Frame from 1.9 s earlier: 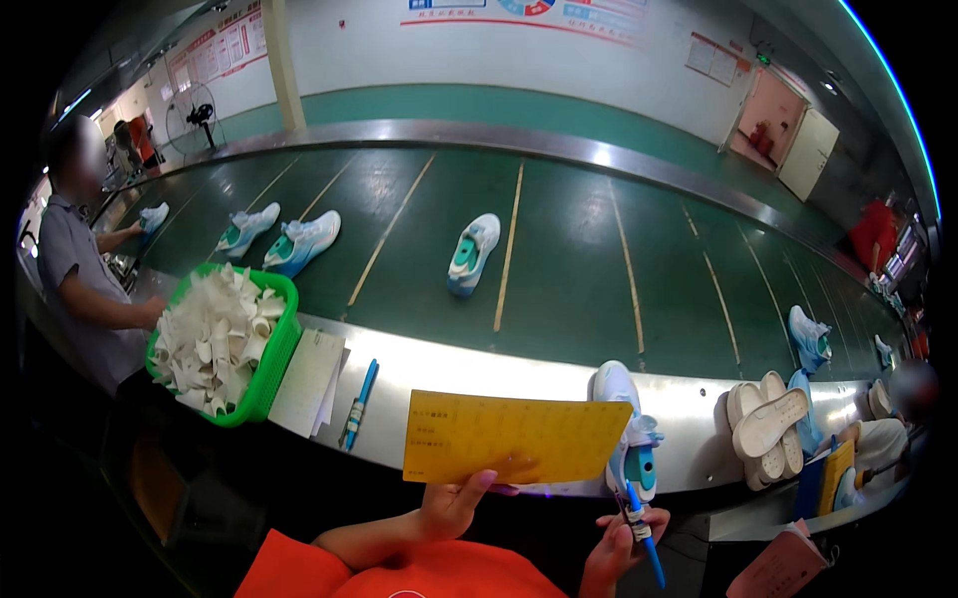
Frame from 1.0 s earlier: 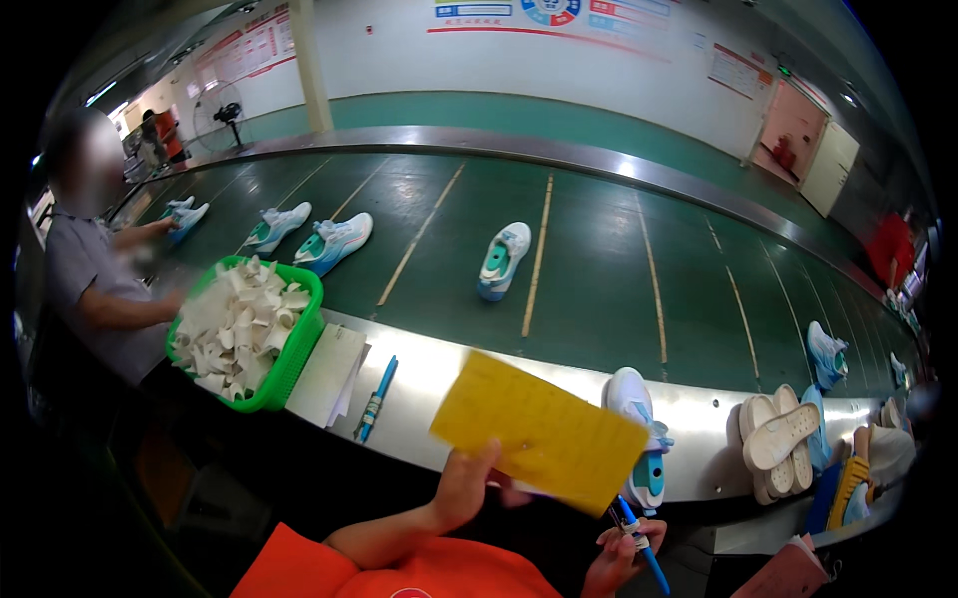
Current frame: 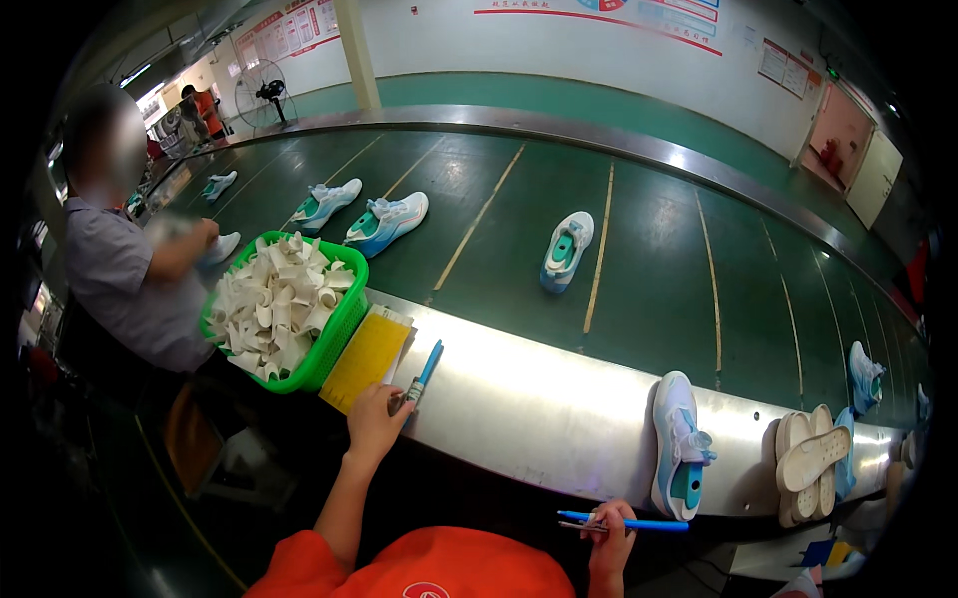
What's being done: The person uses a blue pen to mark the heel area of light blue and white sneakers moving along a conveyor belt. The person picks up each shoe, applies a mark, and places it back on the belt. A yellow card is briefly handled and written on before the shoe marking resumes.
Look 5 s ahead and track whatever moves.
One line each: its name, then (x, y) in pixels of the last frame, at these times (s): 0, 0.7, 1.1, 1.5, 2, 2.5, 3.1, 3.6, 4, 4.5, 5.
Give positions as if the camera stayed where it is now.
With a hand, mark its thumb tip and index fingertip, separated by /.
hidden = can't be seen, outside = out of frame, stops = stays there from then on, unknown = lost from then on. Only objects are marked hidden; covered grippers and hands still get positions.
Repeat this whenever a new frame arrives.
blue pen tied to compass: (614, 523) (599, 498) (612, 480) (625, 501) (635, 505) (680, 523) (708, 522) (691, 504) (684, 504) (686, 519) (647, 509)
blue pen tied to compass: (419, 384) (488, 387) (590, 435) (621, 482) (641, 485) (691, 503) (729, 501) (711, 486) (704, 488) (710, 512) (665, 516)
light blue and white sneaker: (678, 446) (678, 446) (678, 446) (678, 446) (678, 446) (678, 446) (652, 435) (583, 419) (567, 423) (583, 439) (572, 445)
left hand: (410, 403)/(397, 393) (474, 414)/(475, 411) (557, 457)/(569, 448) (578, 511)/(593, 490) (580, 516)/(588, 497) (619, 458)/(629, 439) (669, 466)/(665, 458) (586, 440)/(598, 423) (590, 363)/(569, 355) (611, 436)/(622, 397) (605, 449)/(621, 406)
right hand: (610, 509)/(603, 510) (585, 486)/(584, 491) (600, 471)/(592, 443) (602, 491)/(595, 466) (629, 484)/(615, 478) (697, 497)/(683, 496) (740, 498)/(729, 489) (688, 487)/(713, 474) (680, 486)/(704, 476) (692, 502)/(716, 495) (650, 492)/(686, 503)

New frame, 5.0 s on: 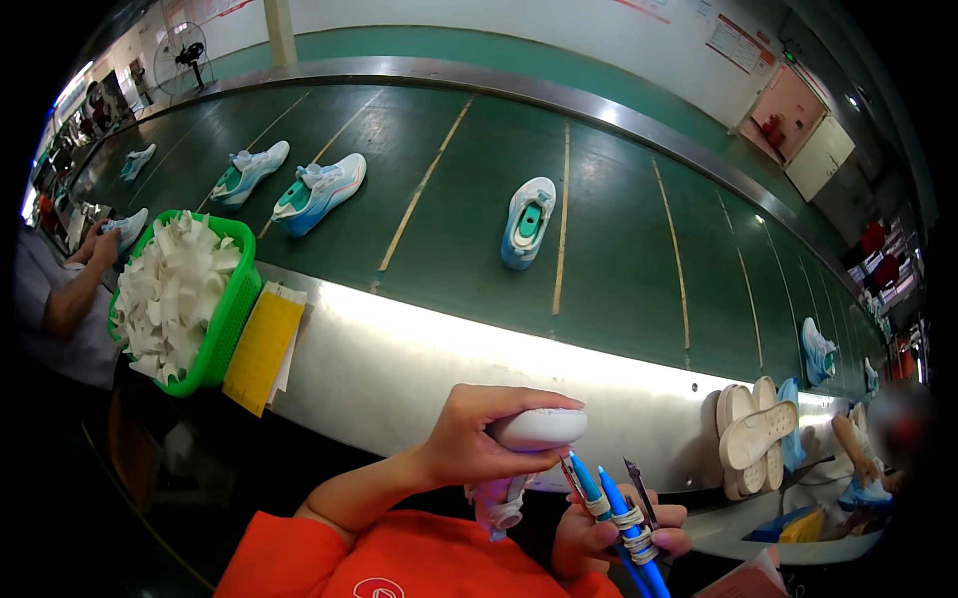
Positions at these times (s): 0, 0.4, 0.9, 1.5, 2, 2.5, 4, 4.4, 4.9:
blue pen tied to compass: (611, 525) (595, 518) (585, 516) (601, 523) (604, 513) (574, 501) outside outside outside
blue pen tied to compass: (633, 534) (618, 530) (611, 527) (636, 527) (618, 497) (581, 487) (525, 581) (512, 590) outside
light blue and white sneaker: (515, 460) (512, 460) (505, 458) (508, 463) (475, 393) (454, 431) (442, 467) stops
left hand: (553, 456)/(570, 406) (547, 456)/(567, 405) (539, 455)/(559, 405) (540, 471)/(562, 423) (498, 342)/(480, 302) (441, 513)/(448, 503) (439, 508)/(462, 482) (432, 507)/(453, 481) (429, 507)/(452, 474)
right hand: (613, 509)/(653, 513) (600, 509)/(642, 515) (593, 514)/(645, 511) (614, 514)/(675, 501) (632, 494)/(624, 481) (591, 478)/(588, 470) (537, 597)/(540, 565) outside/(532, 572) outside/(494, 583)

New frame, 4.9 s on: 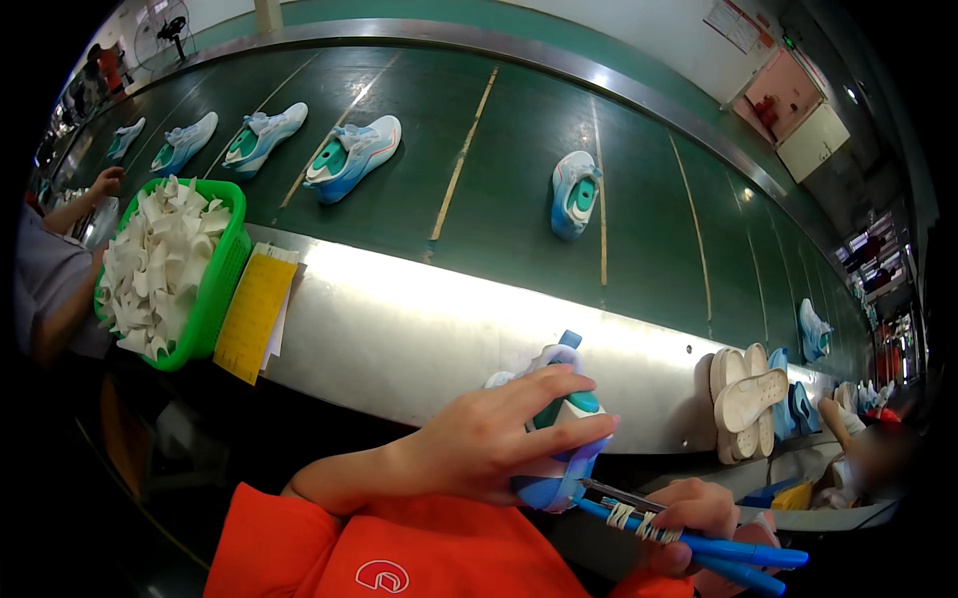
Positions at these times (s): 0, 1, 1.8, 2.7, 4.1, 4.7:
yellow card: (254, 317) (254, 317) (254, 317) (254, 317) (390, 395) (395, 417)
blue pen tied to compass: (675, 549) (654, 476) (639, 465) (627, 442) (616, 466) (604, 469)
blue pen tied to compass: (674, 534) (659, 465) (642, 453) (632, 428) (619, 448) (607, 452)
light blue and white sneaker: (549, 428) (528, 408) (675, 256) stops
light blue and white sneaker: (575, 194) (575, 194) (575, 194) (493, 332) stops
left hand: (557, 471)/(613, 424) (489, 476)/(507, 509) (640, 285)/(646, 241) (507, 412)/(475, 327) (381, 428)/(386, 409) (372, 416)/(394, 424)
right hand: (665, 559)/(664, 514) (678, 464)/(665, 457) (654, 449)/(638, 443) (647, 428)/(625, 417) (637, 444)/(627, 435) (622, 447)/(614, 437)

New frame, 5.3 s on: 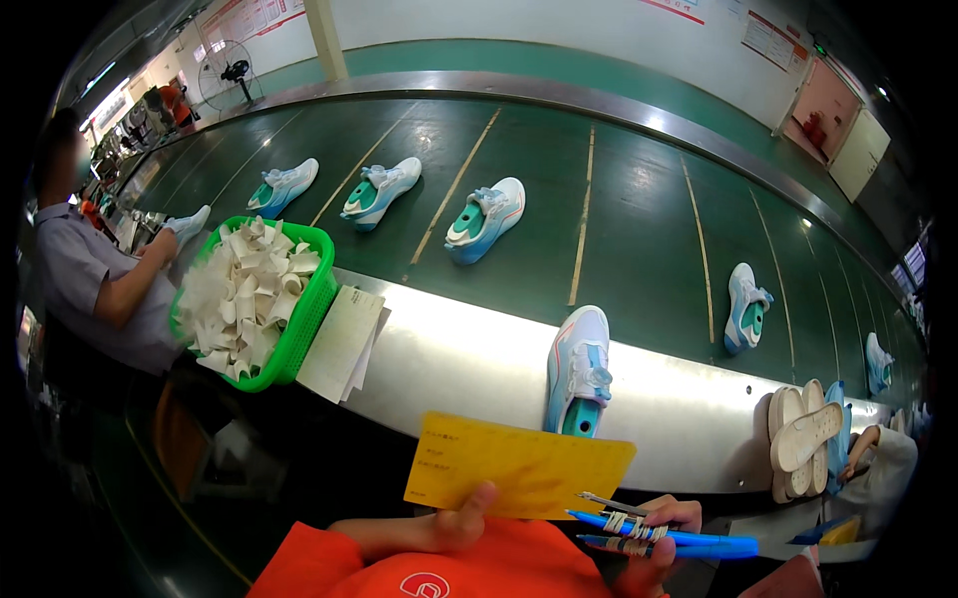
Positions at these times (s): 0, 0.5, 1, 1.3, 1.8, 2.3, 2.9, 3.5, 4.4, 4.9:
yellow card: (518, 468) (527, 478) (518, 475) (519, 474) (512, 473) (510, 466) (495, 453) (509, 453) (492, 463) (483, 465)
blue pen tied to compass: (653, 549) (625, 570) (611, 571) (610, 568) (605, 571) (589, 569) (647, 543) (615, 512) (575, 519) (575, 525)
blue pen tied to compass: (651, 534) (612, 550) (599, 550) (599, 549) (593, 547) (576, 541) (669, 523) (648, 492) (603, 510) (604, 514)
left hand: (496, 492)/(528, 470) (498, 507)/(510, 482) (504, 509)/(514, 481) (507, 505)/(518, 486) (507, 508)/(510, 485) (505, 505)/(516, 488) (493, 494)/(516, 479) (497, 480)/(527, 471) (484, 497)/(508, 491) (468, 498)/(493, 496)
right hand: (668, 537)/(657, 515) (605, 564)/(614, 532) (591, 563)/(603, 535) (589, 565)/(594, 534) (581, 557)/(583, 531) (566, 562)/(576, 528) (693, 523)/(683, 510) (609, 498)/(660, 474) (556, 509)/(625, 501) (561, 509)/(630, 504)

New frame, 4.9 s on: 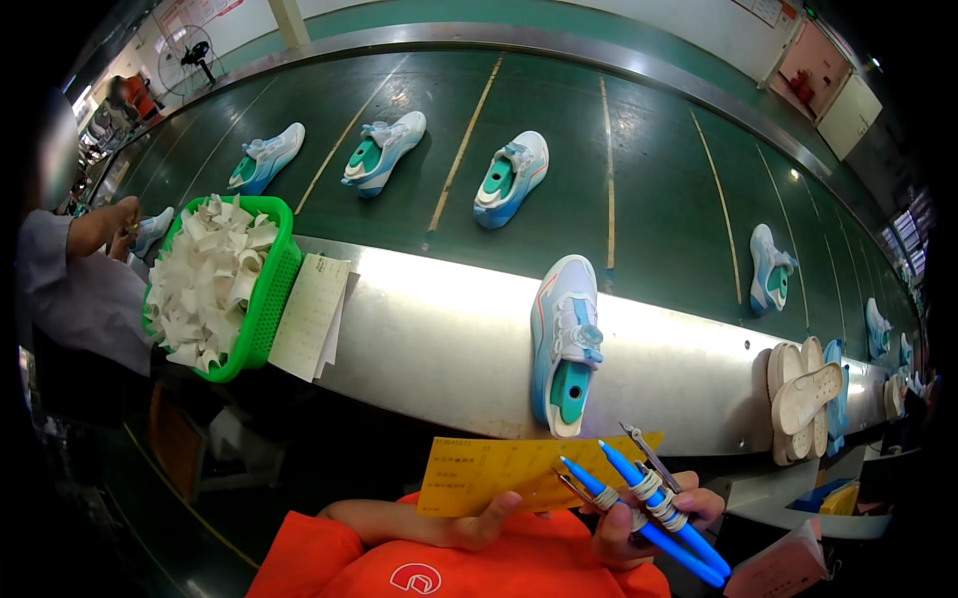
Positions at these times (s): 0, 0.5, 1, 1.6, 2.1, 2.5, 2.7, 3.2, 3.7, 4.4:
yellow card: (536, 474) (517, 475) (491, 478) (286, 324) (265, 305) stops
blue pen tied to compass: (632, 517) (630, 523) (621, 522) (653, 478) (660, 472) (656, 470) (674, 477) (644, 493) (635, 487) (652, 495)
blue pen tied to compass: (660, 504) (658, 511) (650, 511) (677, 458) (685, 454) (680, 451) (705, 464) (683, 505) (667, 499) (688, 498)
light blue and white sneaker: (566, 344) (566, 344) (566, 344) (566, 344) (566, 344) (545, 342) (564, 390) (545, 422) stops
left hand: (507, 497)/(529, 487) (526, 489)/(553, 482) (506, 490)/(532, 479) (293, 338)/(308, 322) (426, 288)/(448, 286) (576, 279)/(559, 264) (597, 361)/(598, 308) (591, 415)/(603, 359) (587, 421)/(602, 361) (591, 432)/(612, 373)
right hand: (617, 504)/(683, 489) (607, 509)/(676, 496) (607, 513)/(673, 495) (650, 458)/(687, 439) (660, 453)/(689, 437) (658, 450)/(688, 436) (681, 462)/(712, 449) (664, 489)/(708, 492) (656, 508)/(660, 461) (666, 478)/(722, 490)

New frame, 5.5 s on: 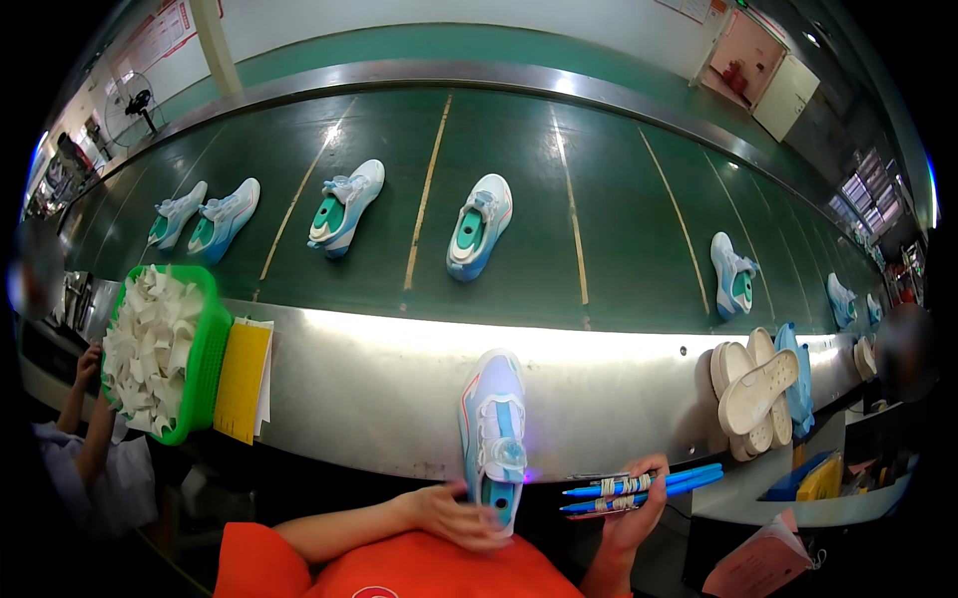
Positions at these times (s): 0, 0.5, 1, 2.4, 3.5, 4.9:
blue pen tied to compass: (629, 501) (662, 535) (635, 562) (608, 574) outside (635, 495)
blue pen tied to compass: (636, 483) (666, 523) (630, 549) (603, 561) outside (643, 486)
light blue and white sneaker: (494, 440) (500, 469) (490, 472) (457, 469) (436, 464) (615, 259)
left hand: (492, 519)/(509, 524) (520, 529)/(548, 477) (523, 525)/(544, 471) (499, 532)/(511, 474) (490, 531)/(499, 459) (616, 340)/(630, 288)
right hand: (666, 472)/(640, 473) (698, 525)/(663, 508) (658, 559)/(631, 534) (626, 580)/(607, 547) outside/(627, 584) (665, 484)/(641, 473)

